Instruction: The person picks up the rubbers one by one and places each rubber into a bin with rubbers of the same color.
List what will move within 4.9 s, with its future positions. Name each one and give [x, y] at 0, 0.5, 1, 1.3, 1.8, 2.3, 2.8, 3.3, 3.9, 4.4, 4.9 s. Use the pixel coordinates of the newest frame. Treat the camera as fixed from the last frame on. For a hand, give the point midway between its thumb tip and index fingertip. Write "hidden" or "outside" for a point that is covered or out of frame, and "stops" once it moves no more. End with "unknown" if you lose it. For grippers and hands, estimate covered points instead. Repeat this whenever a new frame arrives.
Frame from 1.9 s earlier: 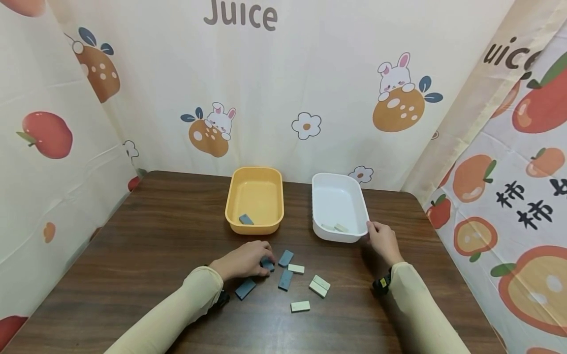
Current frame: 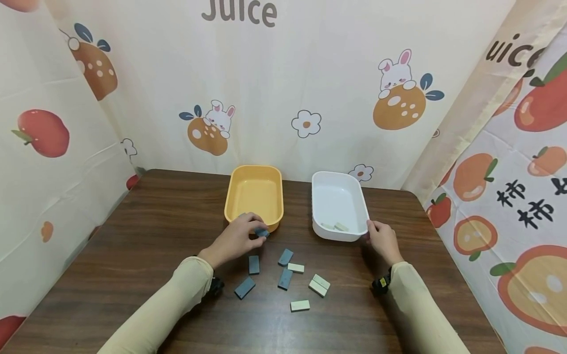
blue-gray rectangular rubber: [262, 232] [254, 220] [250, 214] [250, 211] [254, 209] [259, 212] stops
left hand: [266, 237] [259, 223] [255, 217] [255, 215] [258, 214] [263, 216] [263, 220] [263, 210] [253, 204] [242, 203] [233, 205]

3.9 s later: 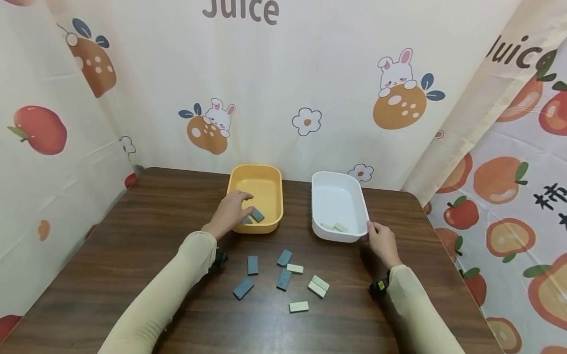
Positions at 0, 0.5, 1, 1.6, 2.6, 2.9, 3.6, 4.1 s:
left hand: [253, 204] [242, 203] [233, 205] [227, 206] stops
right hand: [368, 228] [369, 228] [369, 228] [369, 227] [374, 231] [363, 233] [335, 256] [322, 279]

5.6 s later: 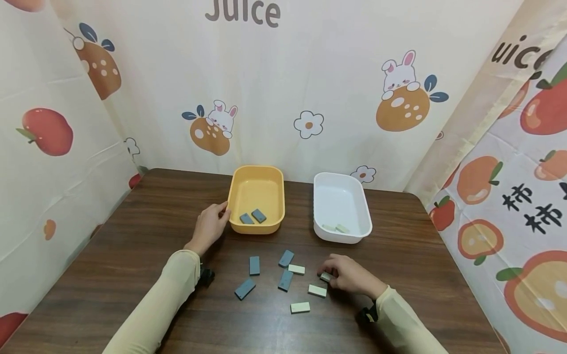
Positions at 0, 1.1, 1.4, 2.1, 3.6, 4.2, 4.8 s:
pale green rectangular rubber: [326, 277] [330, 261] [331, 257] [335, 243] [334, 217] [326, 218] [325, 220]
right hand: [327, 281] [331, 264] [333, 260] [337, 247] [335, 220] [328, 220] [325, 222]

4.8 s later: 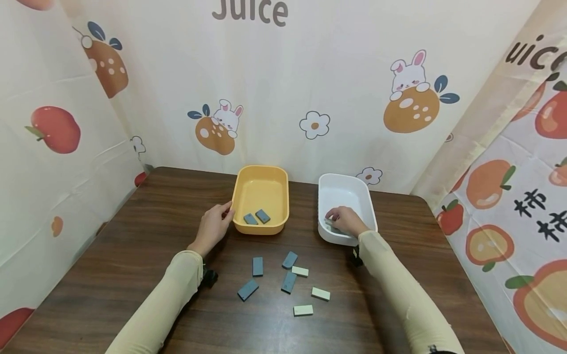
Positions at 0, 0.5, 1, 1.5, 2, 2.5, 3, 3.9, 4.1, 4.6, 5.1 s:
left hand: [232, 207] [232, 206] [231, 207] [231, 207] [232, 207] [231, 206] [232, 209] [245, 221] [250, 227] [260, 248] [264, 270]
right hand: [329, 223] [339, 215] [352, 217] [369, 218] [380, 224] [377, 228] stops

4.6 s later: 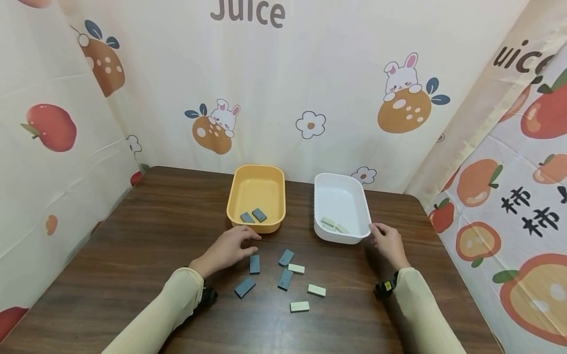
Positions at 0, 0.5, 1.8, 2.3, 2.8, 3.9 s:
blue-gray rectangular rubber: [254, 264] [255, 262] [253, 251] [256, 235] [252, 221] [259, 203]
left hand: [257, 246] [261, 268] [258, 254] [261, 238] [257, 223] [265, 208]

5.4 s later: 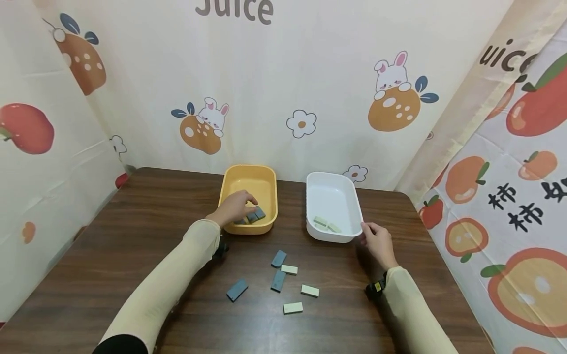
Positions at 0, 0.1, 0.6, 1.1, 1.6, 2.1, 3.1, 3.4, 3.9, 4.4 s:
left hand: [256, 208] [255, 208] [247, 209] [242, 208] [234, 206] [222, 205] stops
right hand: [363, 226] [363, 226] [363, 226] [363, 226] [364, 226] [363, 226] [367, 230] [356, 232] [326, 257] [310, 280]

